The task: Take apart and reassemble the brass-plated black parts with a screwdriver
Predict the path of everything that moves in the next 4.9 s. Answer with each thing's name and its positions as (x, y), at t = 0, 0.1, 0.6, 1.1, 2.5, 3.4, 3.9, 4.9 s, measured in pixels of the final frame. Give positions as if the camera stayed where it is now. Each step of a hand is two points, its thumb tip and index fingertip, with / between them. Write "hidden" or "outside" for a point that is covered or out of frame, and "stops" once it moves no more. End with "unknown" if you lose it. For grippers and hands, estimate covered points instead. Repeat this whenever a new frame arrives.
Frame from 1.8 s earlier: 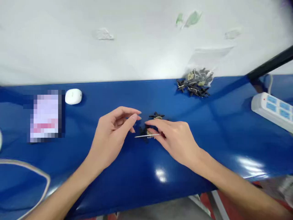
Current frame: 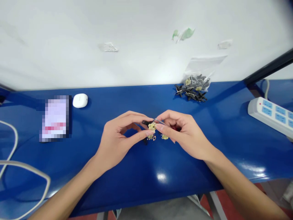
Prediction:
screwdriver with red and purple handle: (173, 127) (173, 126) (183, 109) (181, 111) (183, 111) (180, 117) stops
black plastic cross-shaped part: (148, 123) (147, 118) (148, 98) (145, 114) (147, 118) (149, 124) (146, 119) (146, 121)
round brass plate: (152, 126) (152, 121) (151, 100) (147, 115) (150, 120) (151, 124) (148, 121) (148, 121)
left hand: (155, 132)/(155, 124) (155, 126)/(154, 118) (155, 103)/(153, 97) (151, 113)/(150, 110) (156, 123)/(151, 111) (158, 129)/(153, 123) (155, 121)/(150, 118) (154, 120)/(151, 117)
right hand: (154, 126)/(155, 126) (157, 124)/(156, 120) (182, 103)/(183, 97) (184, 106)/(183, 102) (184, 101)/(182, 111) (177, 103)/(171, 105) (181, 106)/(181, 99) (182, 103)/(179, 104)

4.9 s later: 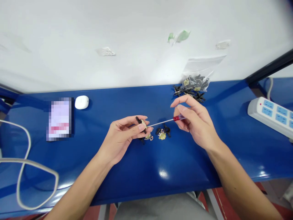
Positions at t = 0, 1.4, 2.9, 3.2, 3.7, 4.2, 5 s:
right hand: (175, 107)/(173, 107) (171, 109)/(169, 110) (170, 114)/(169, 107) (171, 117)/(172, 104) (174, 118)/(172, 106) (171, 115)/(171, 107) (174, 117)/(171, 106)

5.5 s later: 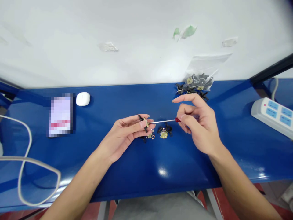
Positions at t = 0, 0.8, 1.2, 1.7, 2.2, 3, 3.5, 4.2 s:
screwdriver with red and purple handle: (175, 120) (172, 118) (165, 126) (166, 129) (168, 129) (168, 125) (165, 126) (163, 126)
black plastic cross-shaped part: (143, 122) (146, 126) (147, 128) (149, 128) (148, 127) (144, 123) (135, 116) (137, 117)
round brass plate: (146, 123) (149, 126) (150, 128) (152, 129) (153, 130) (148, 125) (138, 116) (140, 117)
left hand: (149, 121)/(150, 117) (152, 127)/(154, 122) (154, 129)/(155, 123) (157, 133)/(156, 124) (157, 133)/(157, 127) (154, 127)/(153, 122) (141, 114)/(139, 110) (142, 116)/(140, 111)
right hand: (178, 115)/(175, 104) (157, 127)/(160, 125) (157, 126)/(153, 127) (157, 127)/(155, 127) (159, 125)/(156, 127) (161, 123)/(156, 124) (157, 127)/(156, 130) (158, 126)/(156, 128)

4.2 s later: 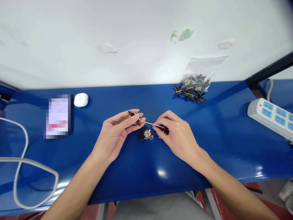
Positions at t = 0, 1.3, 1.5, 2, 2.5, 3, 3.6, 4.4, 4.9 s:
screwdriver with red and purple handle: (162, 127) (170, 116) (170, 120) (169, 121) (169, 122) (173, 121) (173, 118) stops
black plastic cross-shaped part: (135, 118) (141, 122) (141, 122) (141, 122) (141, 122) (143, 125) stops
round brass plate: (138, 118) (145, 123) (144, 123) (144, 123) (144, 123) (146, 125) stops
left hand: (140, 116)/(139, 112) (149, 124)/(146, 121) (148, 124)/(146, 120) (148, 124)/(146, 120) (149, 126)/(147, 120) (151, 128)/(150, 124) (151, 127)/(150, 123) stops
right hand: (156, 127)/(155, 129) (167, 115)/(173, 121) (166, 117)/(173, 124) (164, 118)/(172, 126) (165, 119)/(172, 126) (169, 111)/(169, 105) (175, 111)/(175, 105) (175, 106)/(172, 108) (172, 111)/(172, 105)

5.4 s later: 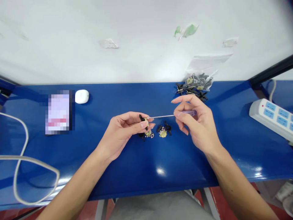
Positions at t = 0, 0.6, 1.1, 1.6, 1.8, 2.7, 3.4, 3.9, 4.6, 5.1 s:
screwdriver with red and purple handle: (174, 116) (175, 118) (174, 116) (190, 115) (180, 124) (170, 128) (182, 124) (182, 122) (181, 123) (169, 124)
black plastic cross-shaped part: (143, 121) (144, 122) (143, 121) (145, 124) (146, 125) (149, 127) (144, 121) stops
round brass plate: (146, 121) (147, 122) (146, 121) (148, 124) (150, 126) (152, 128) (146, 121) (145, 121) (147, 122) (144, 120)
left hand: (151, 123)/(148, 119) (150, 123)/(150, 118) (149, 121)/(149, 118) (151, 124)/(151, 120) (154, 126)/(153, 121) (157, 131)/(154, 124) (149, 121)/(148, 118) (147, 120)/(147, 117) (149, 121)/(147, 118) (147, 119)/(145, 116)
right hand: (172, 111)/(173, 104) (174, 111)/(176, 102) (174, 112)/(177, 102) (197, 104)/(187, 115) (166, 123)/(161, 122) (158, 125)/(155, 127) (164, 122)/(165, 125) (163, 125)/(163, 127) (158, 124)/(159, 125) (158, 121)/(155, 123)

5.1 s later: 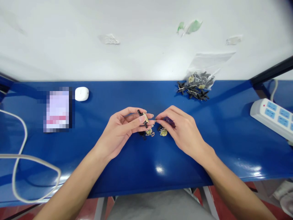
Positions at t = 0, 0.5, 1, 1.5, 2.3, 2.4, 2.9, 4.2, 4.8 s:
screwdriver with red and purple handle: (171, 122) (165, 123) (163, 123) (164, 123) (167, 121) (168, 121) (174, 126) (176, 126) (183, 118)
black plastic cross-shaped part: (143, 118) (142, 118) (142, 118) (143, 118) (142, 118) (142, 118) (147, 123) (149, 124) (145, 119)
round brass plate: (146, 117) (145, 117) (145, 118) (145, 118) (145, 117) (145, 117) (151, 123) (153, 122) (163, 109)
left hand: (148, 117)/(146, 114) (147, 116)/(145, 113) (147, 116)/(145, 113) (147, 116)/(145, 113) (148, 116)/(145, 114) (148, 116)/(146, 114) (152, 122)/(152, 113) (151, 121)/(153, 114) (148, 116)/(149, 110)
right hand: (160, 119)/(156, 121) (159, 121)/(155, 123) (159, 122)/(155, 124) (160, 121)/(155, 122) (162, 120)/(156, 120) (161, 119)/(156, 119) (152, 133)/(149, 117) (154, 129)/(151, 119) (164, 115)/(162, 106)

